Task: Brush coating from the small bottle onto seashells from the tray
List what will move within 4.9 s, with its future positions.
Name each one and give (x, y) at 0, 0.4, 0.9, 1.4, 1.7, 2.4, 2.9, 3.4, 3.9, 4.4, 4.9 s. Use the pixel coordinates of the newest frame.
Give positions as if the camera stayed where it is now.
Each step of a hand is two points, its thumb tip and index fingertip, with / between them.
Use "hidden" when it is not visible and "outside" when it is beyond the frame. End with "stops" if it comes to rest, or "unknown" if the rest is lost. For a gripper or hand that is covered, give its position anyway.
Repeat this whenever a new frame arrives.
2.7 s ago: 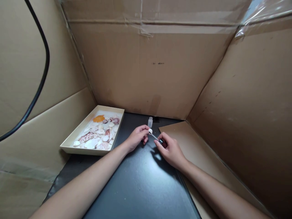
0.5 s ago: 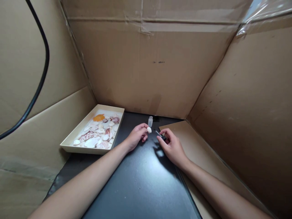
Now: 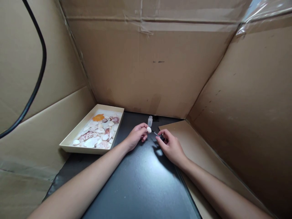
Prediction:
right hand: (157, 138)/(158, 138) (157, 138)/(157, 138) (157, 138)/(158, 137) (156, 138)/(158, 137) (157, 137)/(158, 136) (156, 138)/(156, 139) (161, 134)/(158, 133) (160, 135)/(161, 132) (158, 138)/(158, 135) stops

